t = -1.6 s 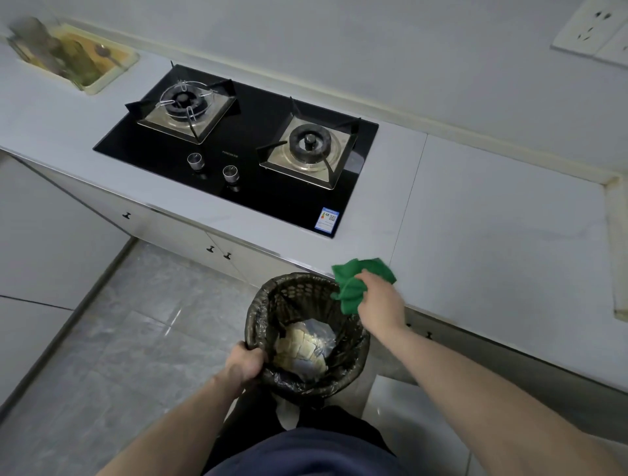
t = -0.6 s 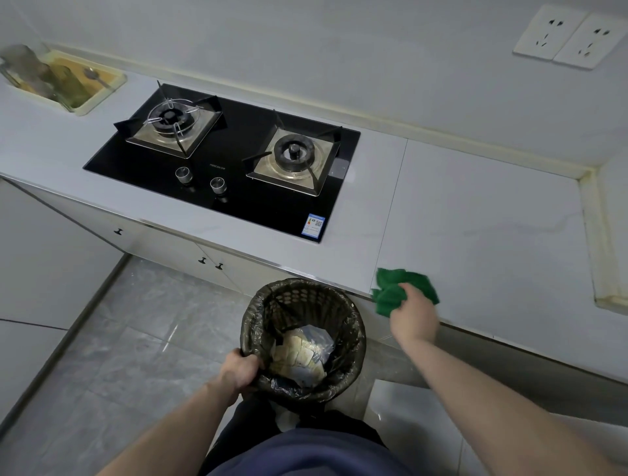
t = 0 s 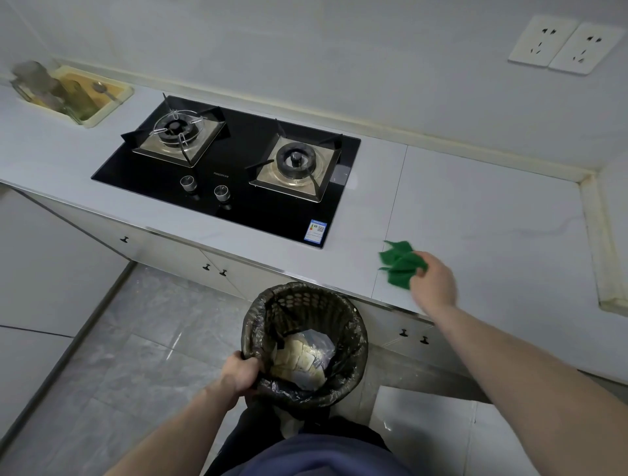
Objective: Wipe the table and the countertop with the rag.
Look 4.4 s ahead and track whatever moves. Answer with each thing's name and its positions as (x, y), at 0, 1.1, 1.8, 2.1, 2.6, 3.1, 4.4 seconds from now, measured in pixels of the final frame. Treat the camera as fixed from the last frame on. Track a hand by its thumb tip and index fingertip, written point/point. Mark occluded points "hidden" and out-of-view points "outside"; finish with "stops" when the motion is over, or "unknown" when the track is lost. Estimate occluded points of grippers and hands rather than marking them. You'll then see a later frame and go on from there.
green rag: (401, 264) (423, 255) (331, 271) (355, 272) (283, 259) (218, 244) (46, 183)
trash bin with black liner: (305, 346) (306, 347) (291, 342) (265, 334) (218, 316) (156, 301) (18, 247)
left hand: (260, 370)/(257, 362) (262, 372)/(259, 365) (245, 366)/(246, 364) (224, 358)/(226, 359) (174, 341)/(178, 341) (113, 333)/(119, 330) outside
right hand: (422, 273)/(411, 255) (439, 268)/(431, 251) (346, 273)/(336, 261) (366, 281)/(359, 266) (289, 266)/(286, 254) (225, 249)/(222, 239) (52, 180)/(49, 178)

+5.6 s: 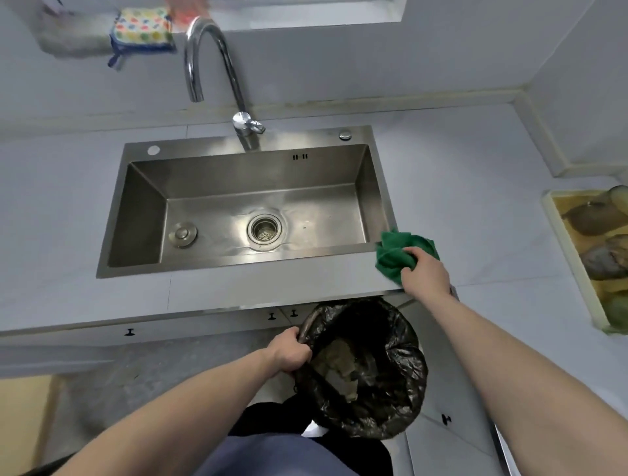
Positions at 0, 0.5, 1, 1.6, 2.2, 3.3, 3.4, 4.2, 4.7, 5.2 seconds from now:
green rag: (400, 254) (360, 351) (372, 394) (389, 413) (371, 403) (358, 383) (348, 357) (103, 83) outside (99, 4)
trash bin with black liner: (360, 367) (348, 381) (329, 426) (333, 419) (344, 378) (327, 461) (327, 461) hidden hidden hidden
left hand: (308, 357)/(307, 343) (299, 362)/(300, 349) (274, 423)/(274, 405) (291, 413)/(292, 397) (316, 382)/(316, 381) (261, 366)/(276, 344) (248, 346)/(262, 321) outside/(6, 85) outside outside
right hand: (407, 269)/(402, 252) (379, 354)/(364, 341) (392, 407)/(382, 385) (402, 432)/(398, 410) (382, 414)/(380, 398) (381, 397)/(372, 370) (372, 368)/(363, 344) (133, 83)/(108, 58) outside (112, 5)/outside

